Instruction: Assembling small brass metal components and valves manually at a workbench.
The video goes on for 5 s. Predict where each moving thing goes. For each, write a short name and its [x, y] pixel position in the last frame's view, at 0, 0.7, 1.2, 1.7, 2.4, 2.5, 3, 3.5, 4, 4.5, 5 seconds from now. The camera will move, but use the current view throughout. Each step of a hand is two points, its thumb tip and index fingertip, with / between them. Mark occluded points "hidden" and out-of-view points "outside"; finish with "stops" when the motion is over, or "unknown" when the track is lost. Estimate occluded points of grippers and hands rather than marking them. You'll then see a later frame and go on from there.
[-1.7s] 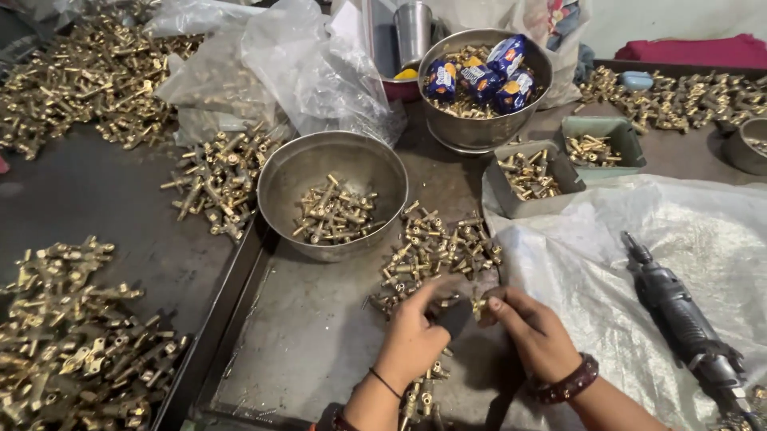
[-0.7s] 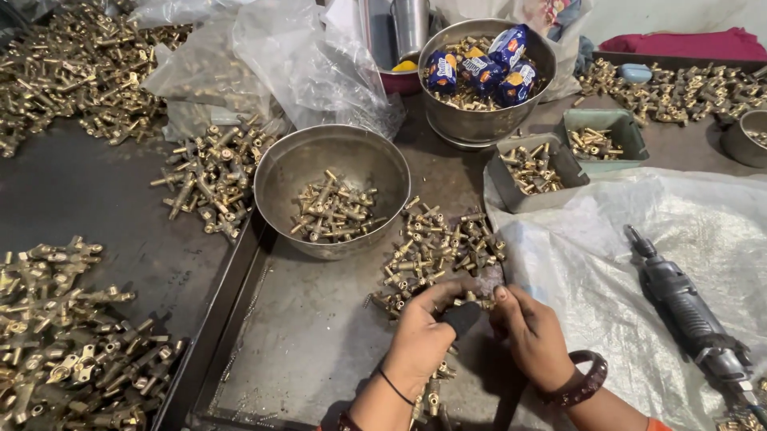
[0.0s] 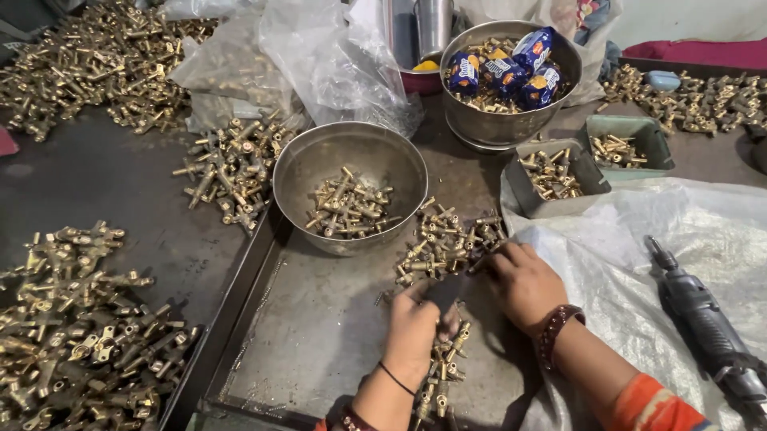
small brass valve: [479, 263] [485, 313] [493, 317] hidden hidden hidden hidden hidden hidden hidden hidden
small brass valve: hidden hidden hidden hidden hidden [477, 335] [501, 316] [484, 326] [482, 353] [479, 354] [461, 360]
left hand: [447, 293]/[452, 295] [469, 336]/[490, 288] [478, 306]/[491, 311] [460, 301]/[469, 275] [438, 296]/[453, 282] [443, 295]/[457, 286] [445, 301]/[461, 289] [469, 354]/[484, 335] [463, 379]/[467, 339] [458, 368]/[470, 360] [447, 392]/[447, 346]
right hand: [491, 281]/[490, 263] [509, 300]/[494, 314] [509, 307]/[515, 325] [519, 291]/[509, 324] [485, 363]/[474, 328] [489, 359]/[477, 327] [514, 335]/[502, 300] [500, 344]/[496, 308] [498, 338]/[491, 347] [499, 339]/[495, 362] [483, 345]/[486, 373]

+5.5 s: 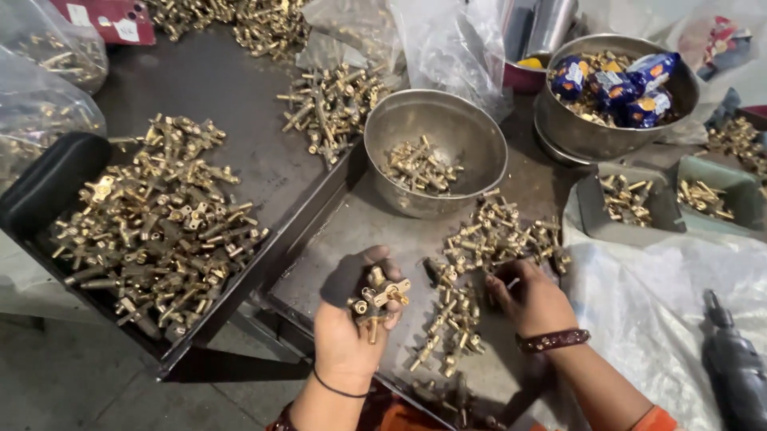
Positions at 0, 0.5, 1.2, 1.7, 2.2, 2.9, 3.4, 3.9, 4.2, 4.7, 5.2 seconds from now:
small brass valve: hidden [470, 314] [488, 343] [504, 341] [486, 326] hidden hidden hidden hidden hidden hidden
handful of brass valves: [379, 299] hidden hidden hidden hidden [397, 234] [424, 156] hidden hidden hidden hidden
small brass valve: hidden hidden hidden hidden hidden hidden hidden [475, 291] [473, 294] [484, 296] [494, 306]
left hand: [347, 261]/[381, 256] [444, 313]/[450, 289] [473, 363]/[486, 334] [479, 350]/[494, 339] [471, 337]/[484, 309] [366, 200]/[390, 196] [443, 210]/[458, 184] [458, 291]/[478, 266] [457, 292]/[473, 265] [465, 295]/[485, 269] [480, 298]/[491, 303]
right hand: [493, 280]/[513, 264] [488, 322]/[487, 303] [512, 334]/[501, 350] [517, 331]/[509, 352] [505, 331]/[503, 345] [484, 295]/[489, 265] [492, 291]/[495, 272] [487, 296]/[498, 268] [478, 306]/[483, 309] [502, 297]/[495, 309] [514, 299]/[508, 317]

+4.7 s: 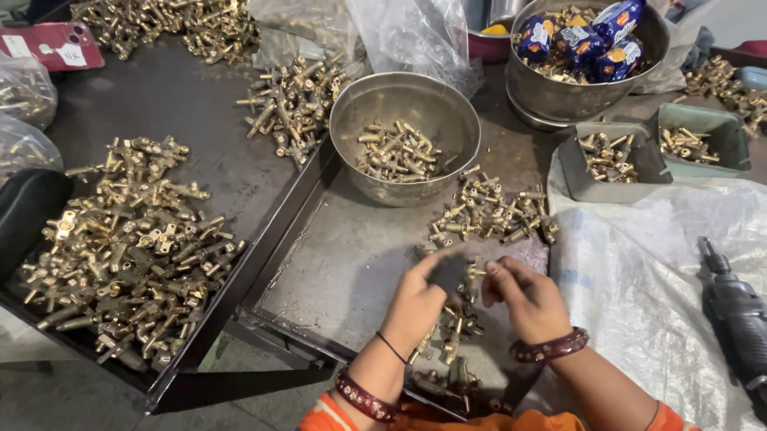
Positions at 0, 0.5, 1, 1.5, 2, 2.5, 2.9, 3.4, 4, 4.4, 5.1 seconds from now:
small brass valve: hidden hidden hidden hidden hidden hidden hidden hidden [464, 285] [484, 271] [476, 269]
left hand: [454, 275]/[470, 246] [469, 276]/[482, 279] [474, 281]/[484, 259] [419, 247]/[430, 242] [466, 294]/[470, 249] [462, 295]/[485, 261] [467, 281]/[480, 284] [462, 283]/[477, 257] [391, 234]/[415, 239] [435, 252]/[452, 253] [461, 286]/[473, 253]
right hand: [492, 272]/[487, 284] [503, 272]/[501, 291] [506, 269]/[504, 289] [494, 272]/[495, 265] [506, 270]/[504, 246] [500, 270]/[487, 281] [502, 273]/[497, 293] [497, 273]/[495, 294] [470, 294]/[469, 274] [500, 276]/[496, 260] [489, 282]/[489, 289]

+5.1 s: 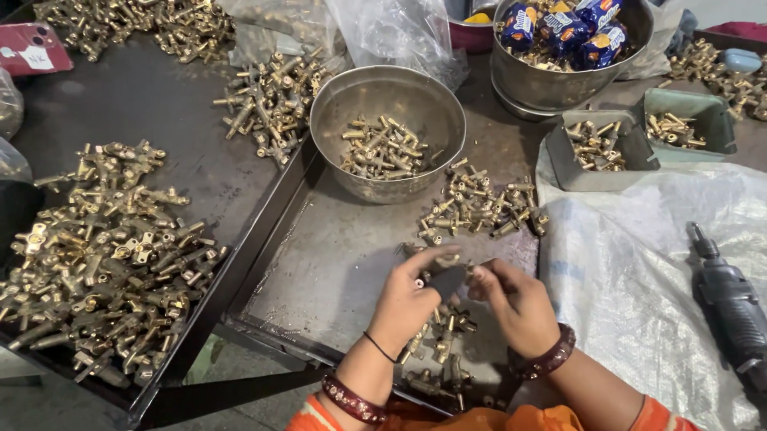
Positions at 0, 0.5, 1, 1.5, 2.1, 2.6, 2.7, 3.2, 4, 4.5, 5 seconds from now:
small brass valve: [461, 266] [471, 279] [465, 267] hidden hidden hidden hidden hidden hidden hidden hidden
small brass valve: hidden hidden hidden hidden [448, 290] [466, 273] [456, 266] [463, 290] [457, 267] [481, 277] [478, 284]
left hand: [447, 284]/[458, 250] [452, 271]/[464, 277] [450, 282]/[461, 252] [375, 235]/[397, 229] [421, 261]/[435, 253] [451, 277]/[460, 266] [458, 279]/[467, 264] [450, 279]/[467, 278] [449, 276]/[455, 262] [466, 292]/[475, 271] [461, 281]/[471, 271]
right hand: [475, 279]/[475, 285] [485, 279]/[492, 282] [491, 265]/[487, 289] [467, 309]/[463, 296] [473, 305]/[465, 283] [475, 284]/[477, 262] [469, 290]/[474, 268] [460, 306]/[464, 267] [491, 275]/[478, 280] [500, 267]/[487, 283] [491, 277]/[501, 294]

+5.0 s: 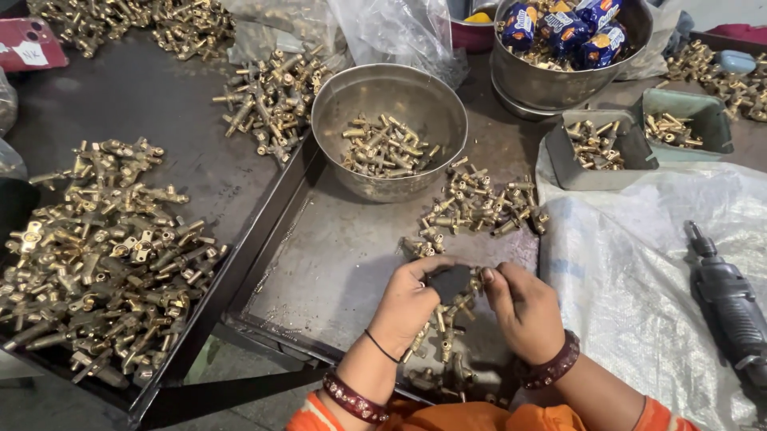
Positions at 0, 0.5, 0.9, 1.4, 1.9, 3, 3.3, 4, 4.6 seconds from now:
handful of brass valves: hidden hidden hidden hidden hidden hidden [418, 208] [393, 149] hidden
small brass valve: hidden hidden hidden hidden hidden hidden hidden [431, 248] [473, 281]
left hand: [459, 279]/[470, 269] [456, 290]/[472, 262] [465, 290]/[475, 261] [458, 285]/[465, 254] [455, 278]/[466, 275] [444, 272]/[456, 250] [385, 175]/[410, 163] [404, 274]/[426, 249] [459, 302]/[479, 268]
right hand: [490, 275]/[499, 291] [492, 266]/[484, 290] [493, 263]/[495, 294] [496, 274]/[484, 292] [487, 286]/[490, 285] [512, 261]/[492, 286] [488, 270]/[484, 288] [486, 275]/[485, 296] [510, 275]/[498, 285]

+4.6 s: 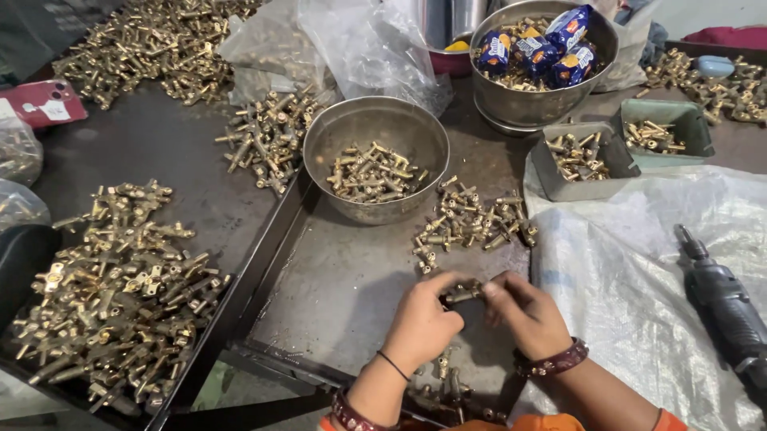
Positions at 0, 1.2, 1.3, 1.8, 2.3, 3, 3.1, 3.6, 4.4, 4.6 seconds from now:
small brass valve: [465, 292] [468, 303] [460, 302] [406, 304] hidden hidden hidden hidden hidden hidden
small brass valve: hidden hidden hidden hidden [440, 331] [455, 309] [458, 312] [453, 312] [401, 301] [410, 313]
left hand: [452, 314]/[469, 279] [449, 321]/[462, 291] [451, 321]/[464, 292] [395, 282]/[409, 273] [398, 284]/[409, 292] [436, 321]/[451, 296] [438, 322]/[452, 290] [439, 300]/[454, 319] [386, 292]/[400, 271] [376, 281]/[407, 271]
right hand: [501, 284]/[491, 294] [484, 299]/[492, 317] [484, 295]/[487, 319] [437, 308]/[437, 286] [449, 337]/[444, 315] [466, 306]/[464, 309] [469, 304]/[465, 316] [473, 302]/[475, 312] [474, 289]/[462, 316] [443, 310]/[438, 284]

